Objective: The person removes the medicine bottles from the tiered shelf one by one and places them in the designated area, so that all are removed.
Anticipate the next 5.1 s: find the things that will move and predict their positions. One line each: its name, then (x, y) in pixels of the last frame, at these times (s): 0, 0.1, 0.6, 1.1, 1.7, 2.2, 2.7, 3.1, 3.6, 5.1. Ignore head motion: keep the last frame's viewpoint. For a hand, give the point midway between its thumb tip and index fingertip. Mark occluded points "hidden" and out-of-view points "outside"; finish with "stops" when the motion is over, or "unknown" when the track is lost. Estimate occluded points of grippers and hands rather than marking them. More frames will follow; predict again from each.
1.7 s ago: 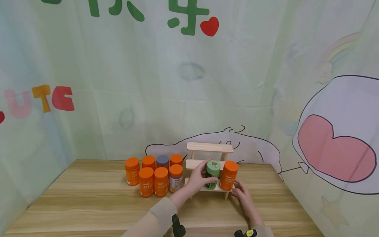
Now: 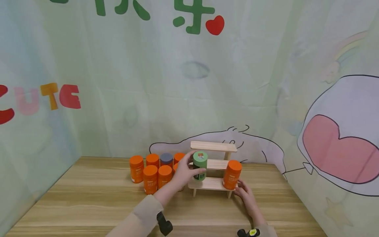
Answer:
green medicine bottle: (200, 165) (197, 164) (179, 160) (158, 155) (134, 160) (131, 169) (133, 177) (134, 179) (136, 181) (137, 183)
left hand: (195, 158) (192, 157) (176, 152) (154, 147) (130, 150) (126, 160) (128, 167) (129, 170) (131, 172) (128, 164)

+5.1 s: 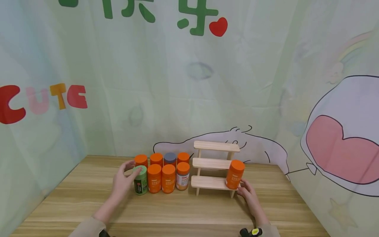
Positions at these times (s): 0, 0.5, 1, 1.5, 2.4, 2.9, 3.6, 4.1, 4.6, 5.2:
orange medicine bottle: (235, 174) (235, 174) (235, 174) (235, 174) (235, 174) (235, 175) (235, 175) (233, 174) (220, 172) (201, 168)
left hand: (132, 162) (147, 157) (177, 154) (210, 159) (230, 164) (231, 166) (231, 166) (228, 165) (216, 163) (197, 160)

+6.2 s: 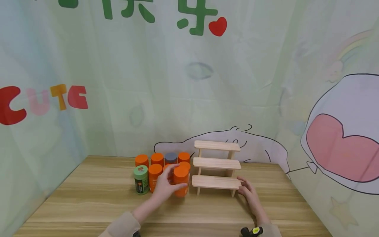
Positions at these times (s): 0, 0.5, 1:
orange medicine bottle: (181, 181) (181, 187) (181, 189)
left hand: (177, 172) (177, 177) (178, 180)

